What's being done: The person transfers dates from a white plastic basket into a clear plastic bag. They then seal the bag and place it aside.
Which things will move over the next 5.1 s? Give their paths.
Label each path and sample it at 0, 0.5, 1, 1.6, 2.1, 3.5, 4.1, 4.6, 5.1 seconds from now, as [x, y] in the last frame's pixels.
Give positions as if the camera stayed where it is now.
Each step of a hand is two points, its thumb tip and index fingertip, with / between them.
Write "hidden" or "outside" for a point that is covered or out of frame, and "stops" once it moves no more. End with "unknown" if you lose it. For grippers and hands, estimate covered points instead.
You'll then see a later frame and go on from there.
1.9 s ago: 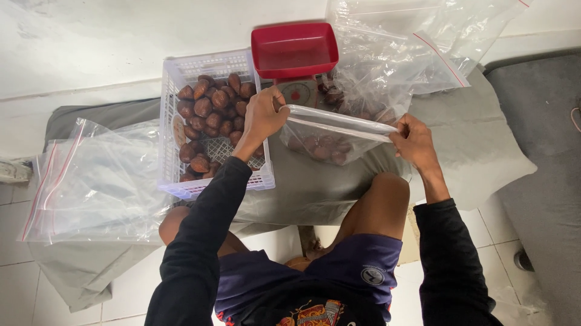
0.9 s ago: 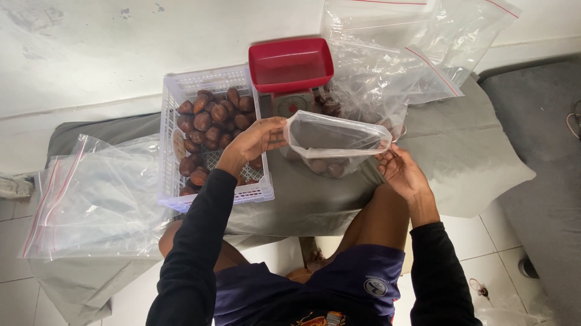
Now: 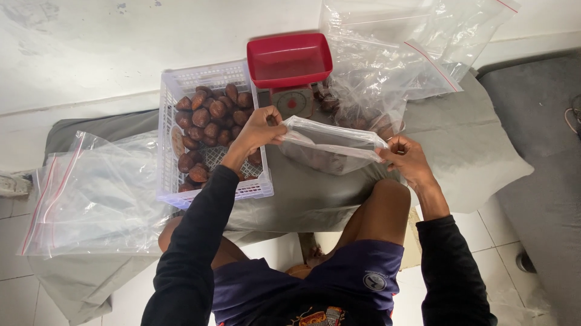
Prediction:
left hand: [290, 131]/[284, 126] [281, 126]/[282, 120] [278, 118]/[278, 111] [290, 115]/[291, 117] [285, 116]/[289, 109] [276, 118]/[273, 112] [273, 113]/[280, 104] [278, 130]/[281, 122] [274, 117]/[271, 113]
right hand: [378, 153]/[385, 151] [388, 152]/[391, 150] [399, 146]/[399, 141] [391, 133]/[388, 144] [396, 135]/[393, 138] [405, 142]/[411, 145] [407, 137]/[406, 135] [397, 135]/[403, 135] [401, 138]/[399, 132]

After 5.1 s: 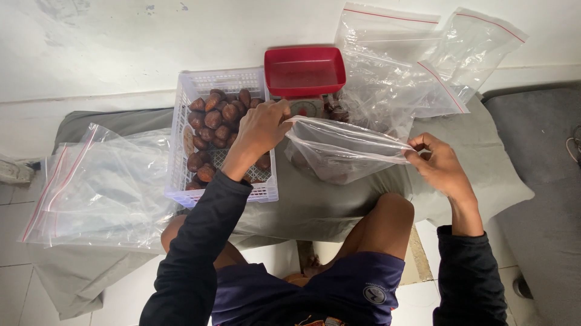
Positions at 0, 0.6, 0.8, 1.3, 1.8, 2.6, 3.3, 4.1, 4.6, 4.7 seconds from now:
left hand: [288, 124]/[285, 120] [305, 122]/[301, 125] [304, 114]/[298, 118] [307, 121]/[294, 117] [298, 127]/[301, 128] [295, 128]/[292, 124] [285, 118]/[291, 119] [296, 112]/[297, 119] [293, 124]/[299, 119] [292, 122]/[300, 116]
right hand: [409, 153]/[407, 147] [410, 137]/[405, 150] [413, 144]/[407, 141] [408, 145]/[406, 142] [410, 150]/[409, 142] [410, 157]/[414, 152] [420, 143]/[423, 139] [423, 131]/[424, 137] [422, 131]/[421, 128] [420, 125]/[420, 118]

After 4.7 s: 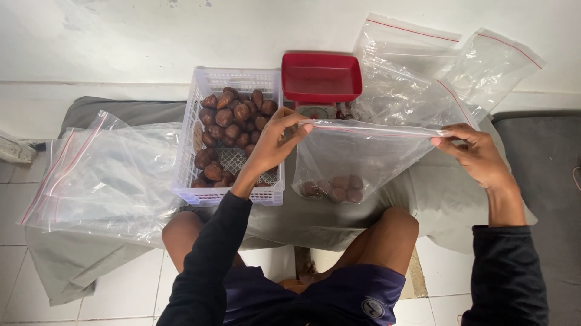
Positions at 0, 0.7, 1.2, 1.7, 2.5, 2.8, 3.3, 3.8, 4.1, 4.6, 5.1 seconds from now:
clear zip bag with dates: [353, 158] [358, 170] stops
left hand: [309, 129]/[316, 123] [329, 144]/[327, 138] [324, 148]/[327, 146] [323, 148]/[325, 146] [324, 149]/[327, 148] [322, 148]/[324, 148] [322, 147]/[324, 145] [321, 144]/[325, 141] [323, 143]/[326, 139] [323, 144]/[325, 143] [326, 146]/[327, 145]
right hand: [435, 142]/[435, 135] [336, 146]/[335, 136] [336, 147]/[334, 143] [332, 153]/[331, 149] [330, 151]/[329, 148] [333, 150]/[331, 149] [339, 148]/[336, 147] [339, 146]/[337, 143] [341, 142]/[338, 140] [340, 146]/[336, 145] [337, 146]/[337, 148]

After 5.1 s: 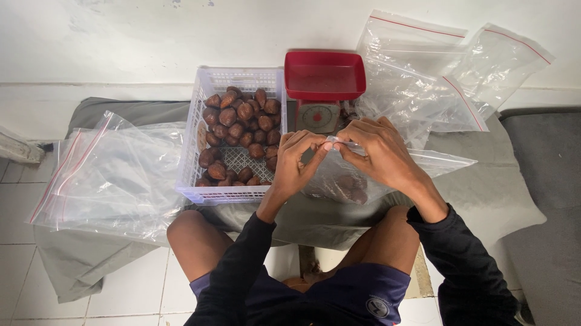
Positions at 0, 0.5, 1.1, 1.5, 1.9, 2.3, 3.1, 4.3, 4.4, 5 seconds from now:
left hand: [329, 145]/[330, 145] [328, 145]/[330, 142] [325, 144]/[326, 144] [327, 143]/[328, 143] [331, 143]/[332, 144] [335, 149]/[330, 148] [338, 149]/[336, 151] [342, 149]/[333, 157] [342, 149]/[332, 156] [341, 149]/[338, 154]
right hand: [340, 145]/[340, 147] [339, 145]/[338, 145] [346, 147]/[342, 145] [352, 147]/[350, 147] [351, 147]/[349, 145] [353, 149]/[351, 147] [355, 152]/[356, 152] [361, 155]/[362, 154] [366, 155]/[368, 153] [365, 157]/[367, 156]

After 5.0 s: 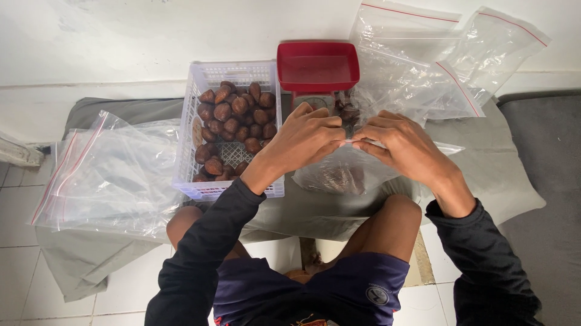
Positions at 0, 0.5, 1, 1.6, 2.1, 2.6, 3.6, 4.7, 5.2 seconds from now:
left hand: [335, 140]/[332, 145] [341, 140]/[338, 144] [340, 142]/[338, 147] [341, 145]/[336, 152] [339, 142]/[333, 148] [333, 144]/[324, 148] [313, 144]/[310, 147] [326, 139]/[307, 145] [319, 142]/[304, 147]
right hand: [359, 147]/[361, 146] [357, 146]/[360, 147] [366, 147]/[368, 147] [370, 150]/[373, 151] [374, 149]/[379, 151] [380, 153]/[385, 153] [395, 157]/[397, 156] [343, 143]/[344, 142] [357, 148]/[366, 150]

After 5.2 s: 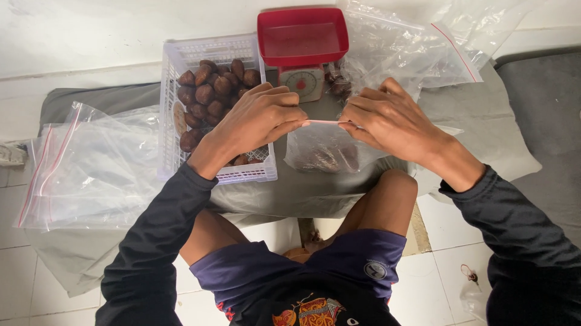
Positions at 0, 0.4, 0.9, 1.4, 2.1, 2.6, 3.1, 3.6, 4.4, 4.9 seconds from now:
left hand: [305, 121]/[290, 128] [299, 120]/[291, 125] [296, 122]/[293, 121] [291, 122]/[290, 119] [281, 118]/[283, 120] [279, 120]/[281, 121] [278, 120]/[279, 118] [276, 119]/[277, 117] [287, 100]/[283, 104] [303, 105]/[300, 107]
right hand: [347, 125]/[357, 126] [370, 123]/[382, 128] [390, 128]/[398, 130] [402, 132]/[409, 130] [423, 138]/[428, 139] [433, 141]/[437, 142] [440, 142]/[444, 141] [444, 143]/[446, 143] [445, 112]/[444, 113] [327, 115]/[322, 101]

